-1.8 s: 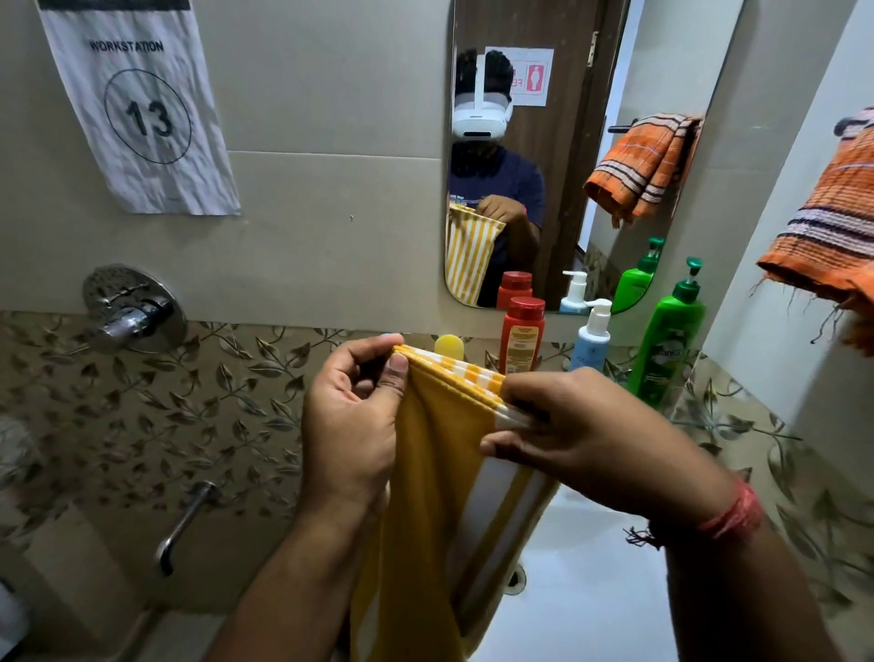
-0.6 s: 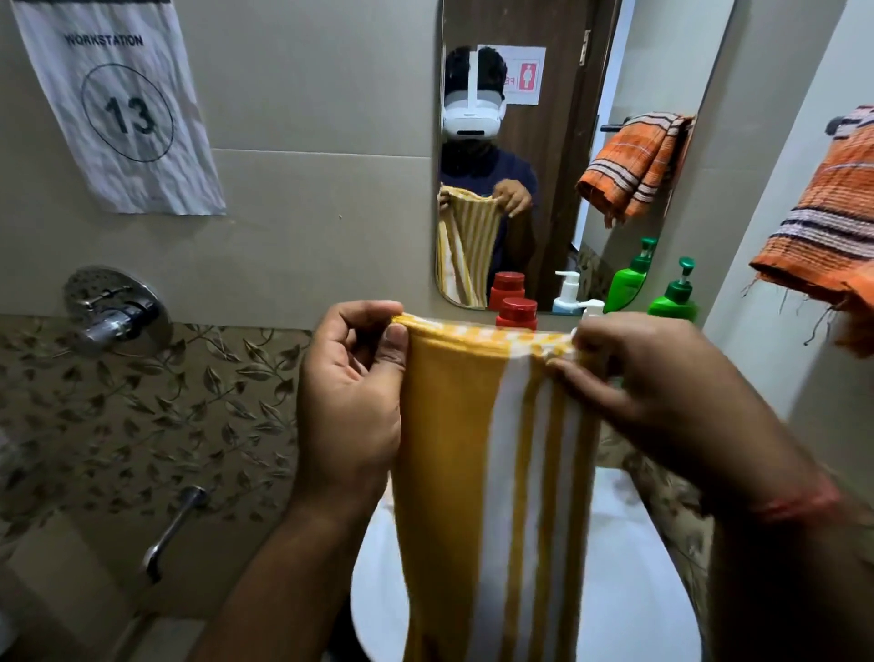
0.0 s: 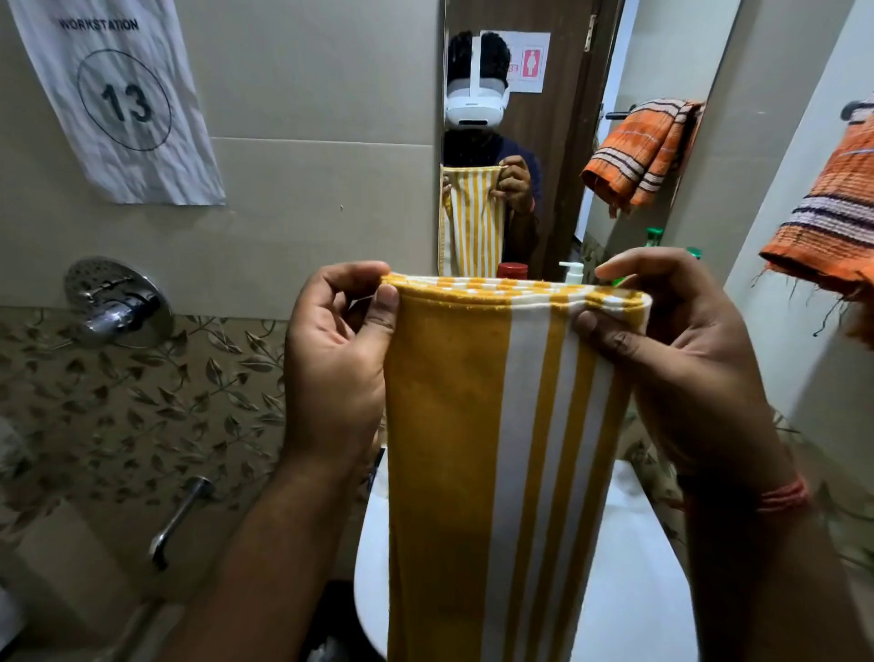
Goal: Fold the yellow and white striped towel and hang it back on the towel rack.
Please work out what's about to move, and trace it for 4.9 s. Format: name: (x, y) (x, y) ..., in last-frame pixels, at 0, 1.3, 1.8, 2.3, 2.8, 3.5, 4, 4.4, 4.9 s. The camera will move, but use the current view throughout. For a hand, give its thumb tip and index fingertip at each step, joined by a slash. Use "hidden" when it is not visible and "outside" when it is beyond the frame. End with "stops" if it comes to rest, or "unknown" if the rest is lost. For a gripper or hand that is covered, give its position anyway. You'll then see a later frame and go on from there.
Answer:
yellow and white striped towel: (498, 478) (499, 476) (497, 513) (501, 501) (494, 518) (481, 507) (480, 516) (530, 486) outside
left hand: (385, 279)/(382, 263) (471, 368)/(468, 347) (472, 402)/(451, 356) (456, 398)/(452, 370) (470, 413)/(461, 379) (453, 387)/(420, 361) (458, 416)/(467, 362) (509, 332)/(512, 308) outside
right hand: (584, 316)/(602, 272) (543, 408)/(541, 343) (557, 400)/(556, 333) (558, 403)/(575, 337) (544, 407)/(569, 343) (548, 414)/(577, 359) (580, 441)/(577, 413) (639, 370)/(654, 370) unknown

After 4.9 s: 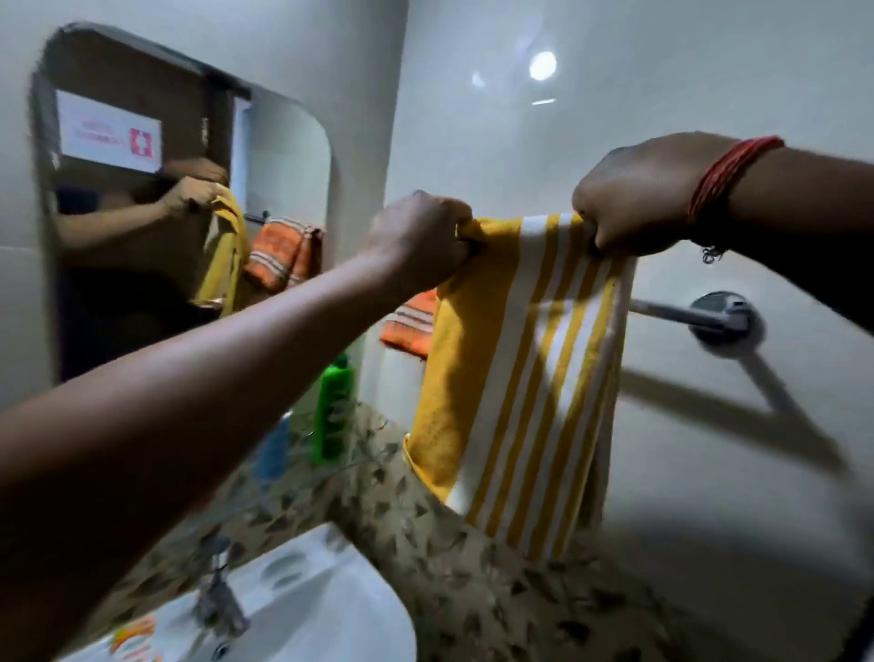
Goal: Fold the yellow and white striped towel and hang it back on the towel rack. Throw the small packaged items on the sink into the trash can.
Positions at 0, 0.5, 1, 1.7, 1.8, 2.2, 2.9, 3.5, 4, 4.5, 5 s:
yellow and white striped towel: (519, 382) (613, 389) (604, 389) (599, 383) (597, 385) (597, 374) (591, 356) (578, 359) (593, 362) stops
left hand: (473, 241)/(461, 235) (640, 252)/(621, 266) (623, 285)/(615, 295) (614, 275)/(604, 289) (614, 246)/(597, 258) (599, 251)/(576, 280) (495, 399)/(500, 368) (459, 380)/(449, 384) (489, 374)/(476, 372) (495, 460)/(494, 460) (373, 625)/(349, 580)
right hand: (612, 233)/(622, 234) (719, 237)/(713, 238) (592, 317)/(643, 292) (577, 291)/(602, 316) (577, 281)/(601, 297) (587, 307)/(621, 309) (572, 452)/(590, 425) (653, 482)/(655, 456) (626, 404)/(675, 408) (584, 502)/(602, 503) (393, 627)/(418, 581)

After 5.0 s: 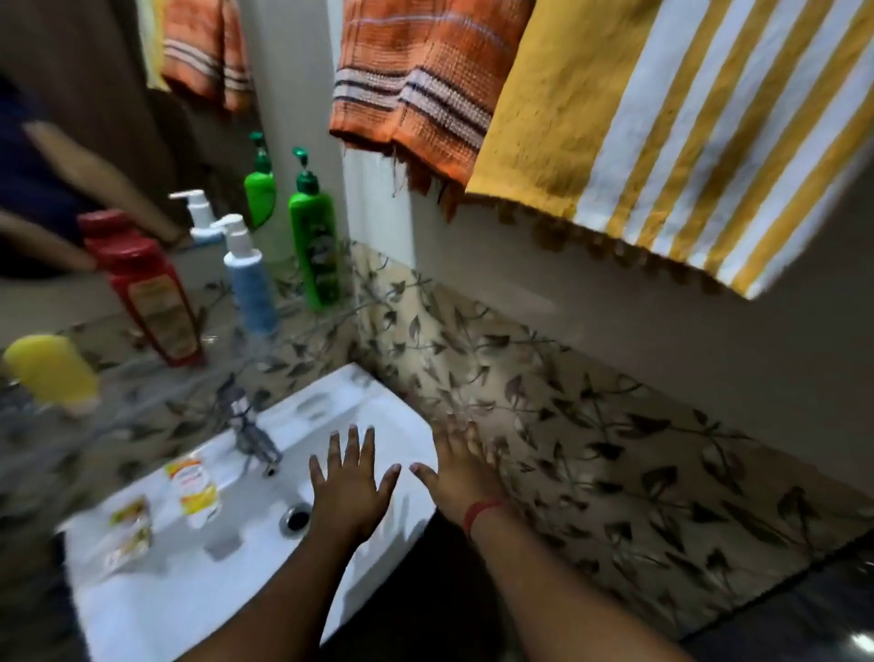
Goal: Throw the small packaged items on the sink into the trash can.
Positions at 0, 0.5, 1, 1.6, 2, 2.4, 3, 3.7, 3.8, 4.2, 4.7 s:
small clear and yellow sachet: (126, 535) (126, 535) (126, 535) (126, 535) (126, 535) (128, 525) outside outside outside outside outside
orange and white packet: (194, 489) (194, 489) (194, 489) (194, 489) (194, 489) (179, 485) outside outside outside outside outside
left hand: (393, 461)/(365, 423) (279, 623)/(227, 598) (189, 647)/(137, 620) (165, 572)/(118, 541) (129, 567)/(115, 514) (103, 571)/(104, 521) outside outside outside outside outside
right hand: (412, 461)/(436, 419) (312, 589)/(318, 527) (217, 622)/(233, 555) (209, 544)/(194, 492) (224, 501)/(187, 478) (202, 497)/(178, 481) outside outside outside outside outside

